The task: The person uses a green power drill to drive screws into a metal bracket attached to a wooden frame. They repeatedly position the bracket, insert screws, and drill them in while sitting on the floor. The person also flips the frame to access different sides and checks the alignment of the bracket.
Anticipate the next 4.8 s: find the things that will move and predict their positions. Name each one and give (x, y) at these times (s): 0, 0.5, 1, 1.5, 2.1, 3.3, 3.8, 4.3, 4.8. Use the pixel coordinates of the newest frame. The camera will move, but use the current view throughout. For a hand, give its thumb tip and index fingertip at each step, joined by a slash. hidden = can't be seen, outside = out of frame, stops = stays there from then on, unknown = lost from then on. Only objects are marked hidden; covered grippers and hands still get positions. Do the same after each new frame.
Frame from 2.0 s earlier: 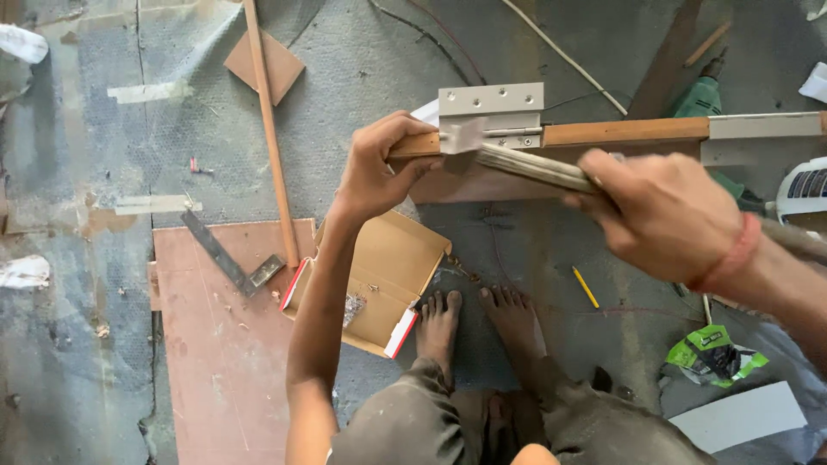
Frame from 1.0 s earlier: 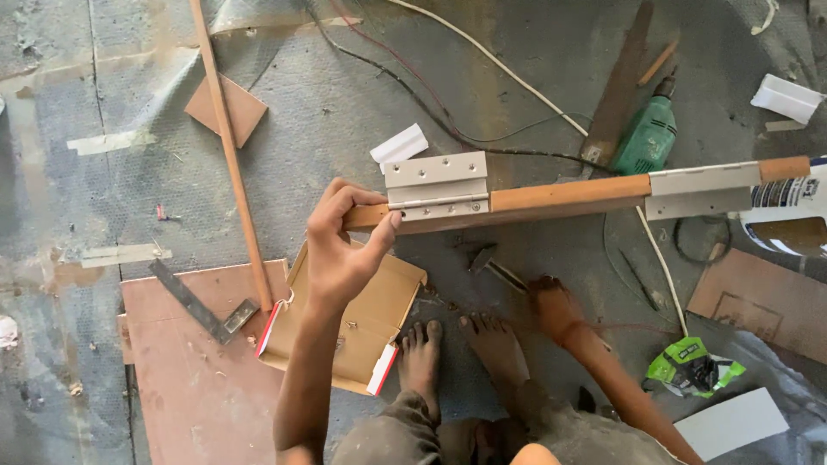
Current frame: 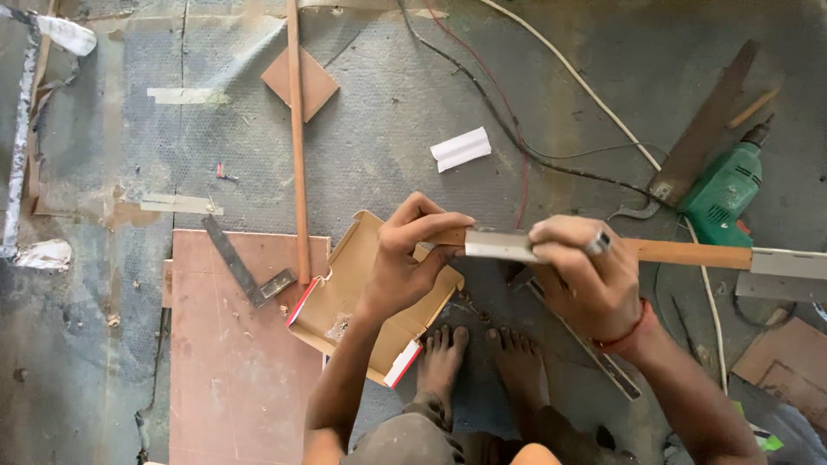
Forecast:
wooden door panel: (646, 252) (629, 254) (621, 258) (599, 257) (668, 263) (672, 265) (665, 294) (685, 270) (644, 264)
metal hinge bracket: (501, 245) (500, 263) (497, 266) (490, 289) (521, 300) (512, 292) (530, 306) (512, 240) (504, 229)
left hand: (460, 249)/(466, 220) (449, 270)/(464, 227) (465, 271)/(458, 236) (464, 294)/(460, 259) (470, 313)/(461, 277) (459, 294)/(459, 261) (440, 287)/(451, 258) (452, 264)/(446, 238) (456, 258)/(444, 233)
right hand: (522, 255)/(540, 246) (522, 273)/(538, 286) (500, 302)/(511, 271) (513, 313)/(493, 261) (585, 318)/(588, 282) (560, 326)/(566, 272) (577, 317)/(587, 284) (547, 245)/(543, 234) (567, 311)/(576, 294)

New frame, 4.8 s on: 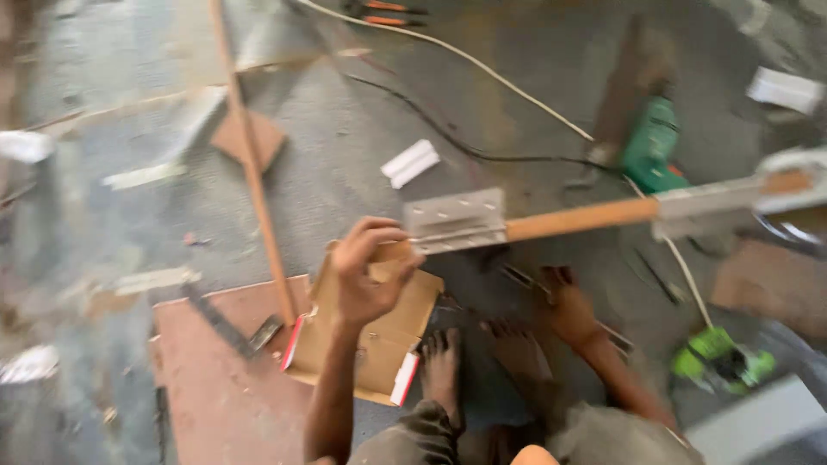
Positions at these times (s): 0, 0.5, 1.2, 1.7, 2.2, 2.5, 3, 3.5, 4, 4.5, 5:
wooden door panel: (581, 220) (552, 208) (539, 215) (543, 201) (539, 215) (567, 196) (586, 189) (572, 191) (579, 194) (585, 196) (589, 199)
metal hinge bracket: (455, 220) (430, 207) (420, 213) (436, 182) (433, 199) (443, 185) (428, 176) (442, 163) (452, 163) stops
thin dark metal tool: (659, 280) (659, 280) (680, 261) (548, 293) stops
small screw: hidden hidden hidden hidden hidden (364, 305) (413, 202) (414, 197) (419, 198) stops
left hand: (418, 258)/(402, 236) (408, 247)/(396, 235) (394, 258)/(384, 251) (389, 223)/(374, 207) (400, 238)/(386, 217) (406, 223)/(396, 204) (412, 217)/(404, 195) (414, 216)/(408, 192) (417, 216)/(410, 192) stops
right hand: (540, 288)/(545, 271) (554, 317)/(559, 303) (664, 276)/(676, 276) (487, 283)/(487, 266) (365, 313)/(365, 310) (373, 313)/(372, 305) (448, 215)/(419, 207) (458, 215)/(418, 201) (453, 214)/(422, 196) (445, 206)/(420, 187) (442, 204)/(433, 194)

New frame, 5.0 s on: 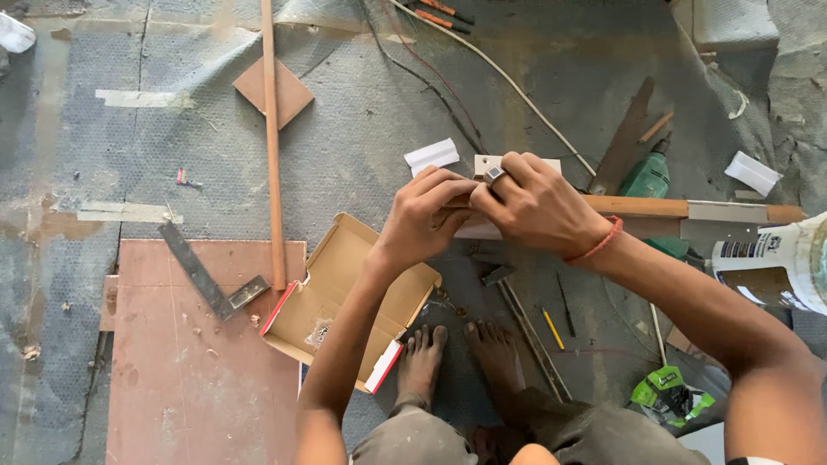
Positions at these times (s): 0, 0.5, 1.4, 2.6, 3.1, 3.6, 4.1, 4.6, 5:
metal hinge bracket: (514, 168) (496, 169) (514, 171) (502, 174) (514, 175) (512, 172) (496, 175) (512, 176) (520, 174)
right hand: (491, 203)/(488, 191) (501, 205)/(488, 184) (506, 215)/(486, 189) (509, 215)/(483, 199) (505, 224)/(482, 200) (495, 216)/(494, 206) (494, 223)/(495, 200) (512, 219)/(482, 199) (510, 221)/(489, 201)

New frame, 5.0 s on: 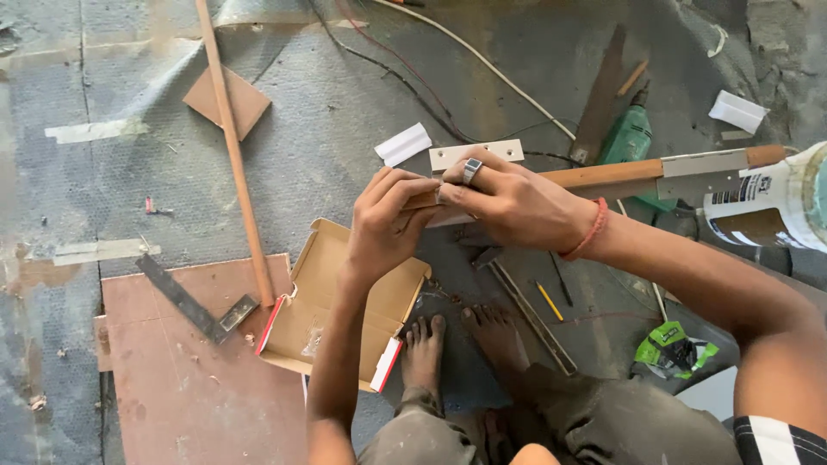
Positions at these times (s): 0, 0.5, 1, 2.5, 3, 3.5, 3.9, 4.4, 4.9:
wooden door panel: (601, 178) (599, 189) (569, 195) (599, 203) (506, 234) (488, 239) (483, 240) (502, 238) (565, 233)
metal hinge bracket: (476, 158) (485, 175) (465, 184) (472, 184) (471, 186) (472, 182) (466, 182) (462, 180) (446, 181)
green power drill: (628, 138) (628, 138) (628, 138) hidden hidden (680, 184) (675, 175) (670, 165) (649, 124)
left hand: (436, 207)/(434, 185) (442, 214)/(442, 189) (426, 217)/(442, 210) stops
right hand: (472, 208)/(445, 192) (559, 209)/(559, 189) (650, 343)/(669, 352) unknown

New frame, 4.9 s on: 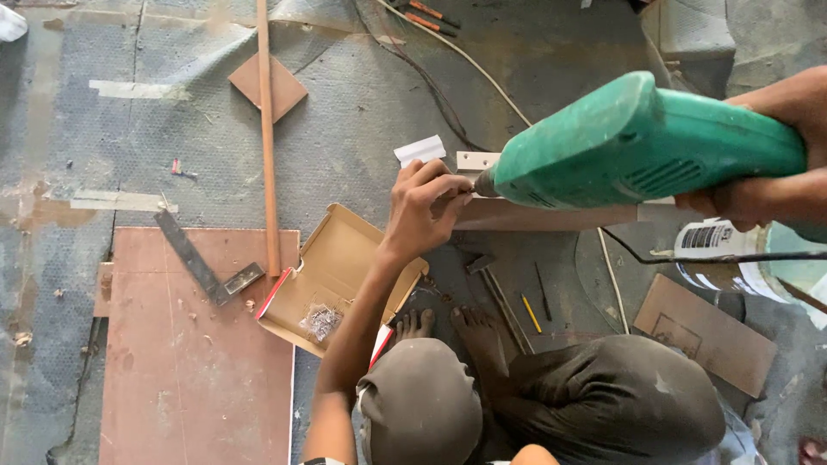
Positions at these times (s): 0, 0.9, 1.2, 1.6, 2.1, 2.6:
wooden door panel: (569, 217) (580, 213) (585, 214) (568, 219) (476, 224) (477, 230)
metal hinge bracket: (476, 163) (469, 165) (467, 165) (469, 167) (479, 166) (498, 170)
green power drill: (640, 149) (610, 135) (603, 129) (598, 136) (590, 150) (594, 166)
left hand: (467, 196)/(465, 186) (472, 202)/(466, 188) (471, 203)/(470, 188) (472, 205)/(473, 189) (472, 207)/(473, 185) (478, 213)/(475, 190)
right hand: (715, 210)/(686, 177) (686, 190)/(646, 148) (684, 196)/(650, 167) (685, 209)/(642, 170) (704, 215)/(640, 167) (701, 234)/(662, 189)

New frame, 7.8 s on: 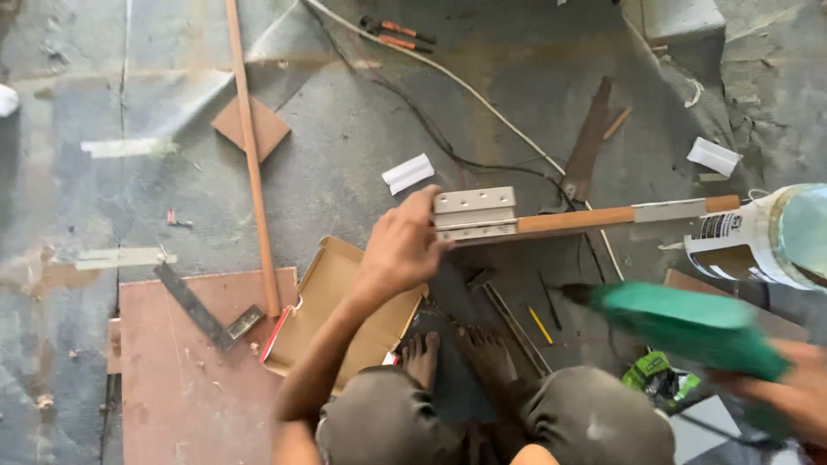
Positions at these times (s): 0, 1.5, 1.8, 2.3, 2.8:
wooden door panel: (575, 223) (543, 203) (540, 211) (570, 212) (589, 205)
metal hinge bracket: (474, 213) (453, 212) (454, 234) (427, 246) (452, 239)
green power drill: (685, 329) (573, 291) stops
left hand: (448, 240)/(435, 185) (406, 222)/(412, 207) (423, 243)/(422, 219) (420, 243)/(403, 222) (427, 247)/(403, 230)
right hand: (751, 371)/(746, 361) (638, 168)/(635, 160) (630, 197)/(624, 188) (442, 244)/(402, 224) (490, 238)/(433, 219)

